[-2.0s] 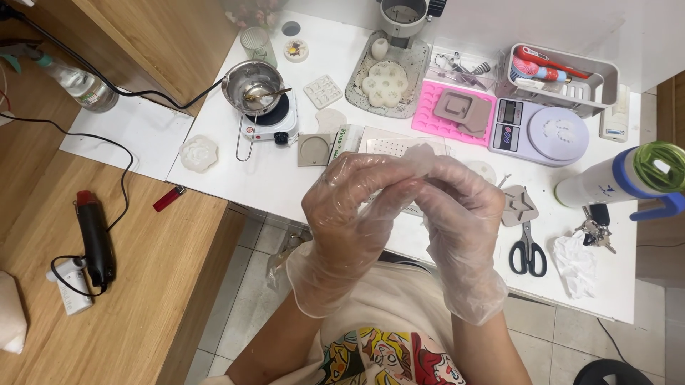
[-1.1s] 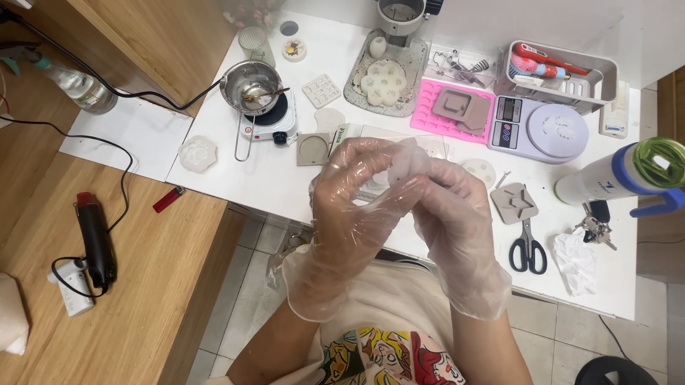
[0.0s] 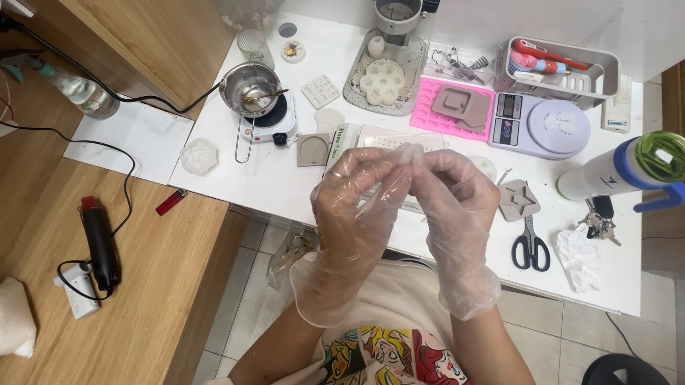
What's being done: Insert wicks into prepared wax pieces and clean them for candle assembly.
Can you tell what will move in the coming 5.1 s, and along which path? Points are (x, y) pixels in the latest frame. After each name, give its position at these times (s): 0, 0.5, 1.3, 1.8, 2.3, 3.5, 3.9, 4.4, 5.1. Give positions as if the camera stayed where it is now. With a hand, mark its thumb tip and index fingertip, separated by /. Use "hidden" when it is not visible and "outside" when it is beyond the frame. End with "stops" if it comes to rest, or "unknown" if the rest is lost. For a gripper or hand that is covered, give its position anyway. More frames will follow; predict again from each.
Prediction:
rolled white wax piece: (411, 155) (427, 154) (433, 145) (437, 149) (436, 154) (424, 159) (415, 159) (413, 155) (420, 147)
left hand: (409, 173)/(402, 158) (430, 185)/(428, 158) (438, 195)/(425, 146) (441, 197)/(432, 144) (431, 182)/(435, 151) (412, 171)/(410, 160) (414, 170)/(418, 161) (415, 166)/(415, 161) (417, 164)/(421, 157)
right hand: (416, 171)/(415, 164) (432, 167)/(443, 164) (436, 171)/(445, 156) (437, 174)/(452, 170) (430, 177)/(440, 170) (423, 183)/(411, 174) (428, 181)/(412, 178) (423, 172)/(419, 173) (427, 161)/(436, 164)

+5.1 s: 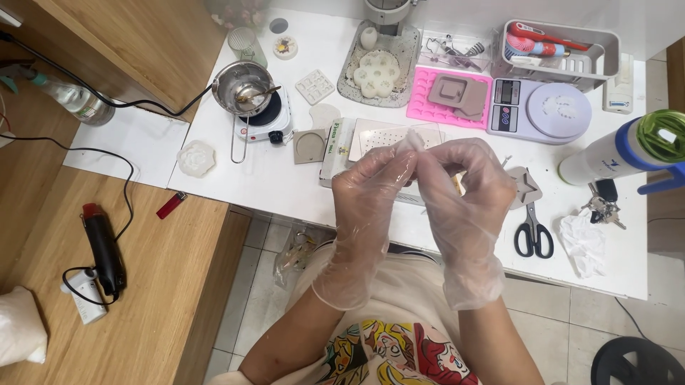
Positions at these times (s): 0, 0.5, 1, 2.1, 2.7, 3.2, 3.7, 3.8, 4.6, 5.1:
rolled white wax piece: (413, 141) (404, 139) (406, 141) (420, 148) (427, 151) (420, 149) (428, 147) (429, 147) (401, 137) (414, 135)
left hand: (410, 159)/(415, 151) (401, 153)/(405, 142) (399, 152)/(405, 140) (421, 168)/(397, 118) (428, 176)/(426, 158) (419, 164)/(419, 157) (430, 172)/(427, 150) (431, 171)/(428, 148) (393, 146)/(413, 134) (403, 150)/(414, 131)
right hand: (420, 155)/(429, 158) (414, 168)/(417, 158) (408, 169)/(416, 160) (423, 157)/(437, 158) (431, 168)/(443, 171) (434, 173)/(444, 160) (422, 166)/(439, 171) (422, 164)/(441, 170) (415, 165)/(408, 152) (430, 158)/(419, 159)

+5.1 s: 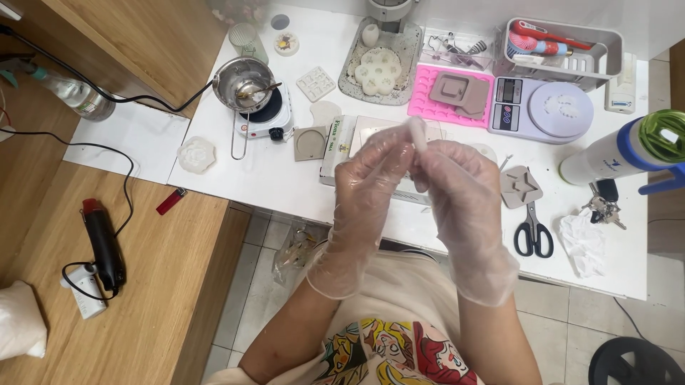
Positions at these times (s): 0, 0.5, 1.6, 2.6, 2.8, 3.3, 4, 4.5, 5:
rolled white wax piece: (417, 134) (408, 137) (394, 139) (379, 137) (377, 138) (315, 138) (255, 171) (316, 159) (357, 150)
left hand: (406, 149)/(417, 130) (408, 155)/(420, 143) (394, 150)/(404, 141) (380, 149)/(393, 139) (378, 151)/(390, 141) (310, 144)/(333, 138) (263, 177)/(264, 177) (322, 166)/(326, 165) (400, 143)/(398, 139)
right hand: (433, 157)/(422, 158) (428, 160)/(406, 157) (418, 160)/(397, 158) (400, 163)/(390, 163) (393, 163)/(387, 164) (367, 110)/(365, 107) (252, 75)/(259, 73) (424, 72)/(422, 70) (473, 210)/(472, 207)

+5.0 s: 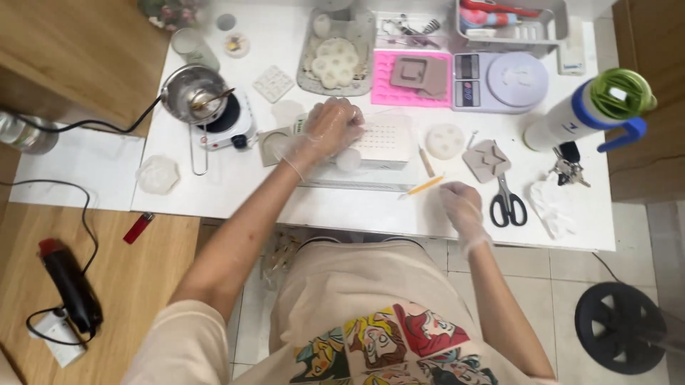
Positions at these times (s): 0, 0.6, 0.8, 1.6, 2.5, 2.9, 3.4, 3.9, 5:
rolled white wax piece: (314, 143) (359, 128) (364, 138) hidden (378, 135) stops
yellow-handled craft knife: (424, 186) (441, 201) (446, 206) (430, 189) (373, 161) (372, 162) (371, 164) (372, 165) (378, 154)
left hand: (360, 131)/(357, 126) (356, 130)/(358, 124) (358, 131)/(355, 128) (377, 140)/(372, 135) (348, 182)/(339, 136) (352, 179)/(341, 136) stops
right hand: (441, 191)/(440, 187) (434, 187)/(438, 196) (457, 191)/(451, 197) (425, 179)/(419, 173) (381, 170)/(379, 161) (380, 168)/(377, 162) (383, 175)/(377, 166) (382, 172)/(378, 166) (384, 156)/(385, 153)

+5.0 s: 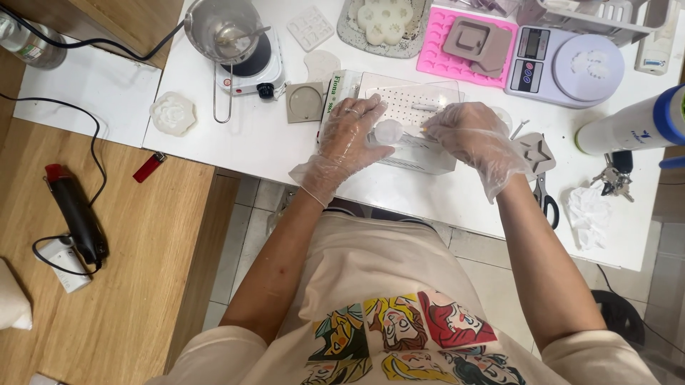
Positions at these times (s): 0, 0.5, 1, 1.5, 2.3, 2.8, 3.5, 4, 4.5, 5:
thin translucent wax disc: (389, 132) (389, 132) (389, 132) (389, 132) (389, 132) (385, 134) (376, 131) (368, 128) (438, 152) (494, 161)
yellow-handled craft knife: (423, 129) (420, 134) (415, 130) (415, 129) (413, 130) (408, 141) (479, 187) (472, 184) (480, 196) (492, 212)
left hand: (388, 154)/(381, 106) (388, 154)/(381, 106) (388, 154)/(381, 106) (387, 154)/(382, 107) (388, 155)/(382, 106) (403, 154)/(376, 118) (398, 134)/(386, 135) (366, 126)/(365, 131) (414, 143)/(417, 136) (428, 121)/(438, 99)
right hand: (429, 132)/(428, 129) (436, 141)/(426, 133) (430, 138)/(420, 130) (421, 133)/(421, 128) (416, 135)/(417, 132) (413, 149)/(413, 145) (477, 190)/(478, 189) (468, 190)/(477, 185) (461, 158)/(453, 133) (504, 161)/(497, 156)

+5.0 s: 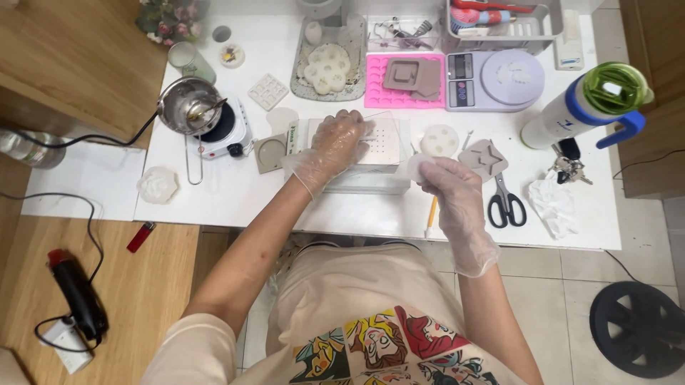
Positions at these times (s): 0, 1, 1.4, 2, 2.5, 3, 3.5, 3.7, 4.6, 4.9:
rolled white wax piece: (362, 135) (359, 129) (353, 144) (358, 135) (360, 133) (369, 136) (357, 129) (355, 127) (372, 144) (373, 145)
thin translucent wax disc: (417, 167) (374, 126) (364, 131) (365, 129) (366, 127) (373, 132) (358, 125) (355, 123) (375, 140) (376, 140)
left hand: (365, 146)/(369, 127) (368, 149)/(365, 132) (366, 152)/(338, 107) (369, 146)/(353, 131) (362, 146)/(346, 143) (370, 151)/(354, 143) (355, 141)/(344, 126) (353, 139)/(341, 126) (374, 160)/(361, 149) (372, 166)/(364, 146)
right hand: (428, 166)/(423, 163) (379, 130)/(378, 117) (365, 155)/(363, 127) (381, 147)/(372, 128) (377, 149)/(375, 127) (384, 147)/(382, 130) (378, 156)/(372, 131) (372, 163)/(367, 133) (380, 156)/(375, 140) (382, 156)/(381, 138)

